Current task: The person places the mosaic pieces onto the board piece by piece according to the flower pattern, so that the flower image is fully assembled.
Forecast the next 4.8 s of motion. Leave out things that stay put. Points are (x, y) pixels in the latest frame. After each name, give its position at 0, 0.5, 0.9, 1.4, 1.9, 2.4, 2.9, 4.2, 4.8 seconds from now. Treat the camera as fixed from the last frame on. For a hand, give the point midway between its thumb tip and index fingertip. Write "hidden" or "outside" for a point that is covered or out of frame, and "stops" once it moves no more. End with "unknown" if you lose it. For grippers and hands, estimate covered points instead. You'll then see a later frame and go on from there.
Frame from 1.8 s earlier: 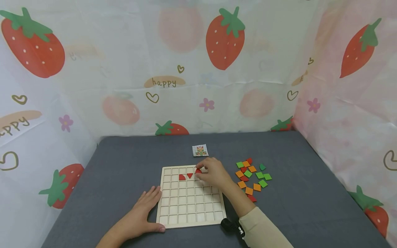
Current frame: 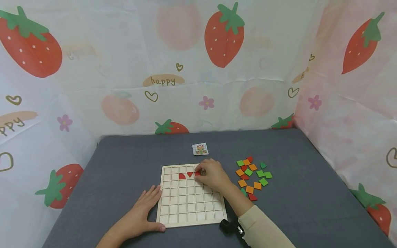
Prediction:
right hand: (192, 172) (192, 172) (193, 171) (193, 172) (194, 172) (195, 172) (199, 169) (230, 157) (237, 156)

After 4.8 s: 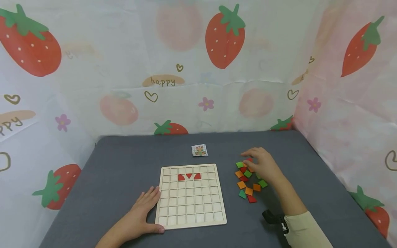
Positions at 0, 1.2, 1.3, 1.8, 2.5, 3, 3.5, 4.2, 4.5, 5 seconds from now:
orange square tile: (246, 164) (246, 164) (246, 164) (246, 164) (246, 164) (245, 162) (244, 159) (223, 164) (211, 166) (197, 170)
right hand: (236, 157) (238, 160) (238, 160) (238, 161) (238, 162) (238, 160) (236, 157) (217, 161) (207, 163) (193, 169)

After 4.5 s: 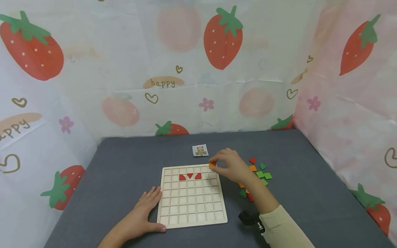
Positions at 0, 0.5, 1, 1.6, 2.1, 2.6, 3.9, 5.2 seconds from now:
orange square tile: (212, 165) (197, 170) (190, 177) (190, 183) stops
right hand: (208, 163) (194, 169) (187, 174) (186, 179) (186, 180) (186, 180) (194, 168) (245, 177)

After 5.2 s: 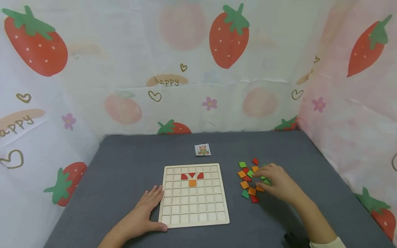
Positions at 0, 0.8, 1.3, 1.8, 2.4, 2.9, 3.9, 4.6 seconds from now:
orange square tile: (260, 188) (260, 188) (259, 187) (259, 188) (251, 174) (230, 168) (193, 171) (185, 180)
right hand: (248, 177) (251, 183) (251, 184) (251, 184) (243, 171) (224, 166) (189, 169) (182, 176)

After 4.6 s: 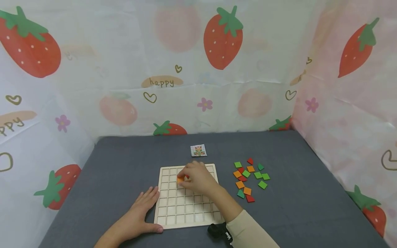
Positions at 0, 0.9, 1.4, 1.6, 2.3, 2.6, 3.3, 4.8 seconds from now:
right hand: (177, 177) (177, 180) (177, 180) (177, 180) (178, 174) (187, 167) (227, 162) (244, 166)

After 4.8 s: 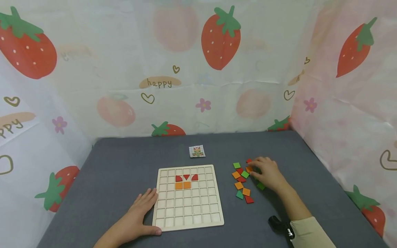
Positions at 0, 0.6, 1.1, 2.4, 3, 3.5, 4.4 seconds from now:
orange square tile: (249, 169) (249, 170) (249, 171) (227, 163) (203, 170) (196, 178) (195, 185)
right hand: (243, 167) (243, 168) (243, 168) (223, 162) (201, 168) (194, 174) (193, 181)

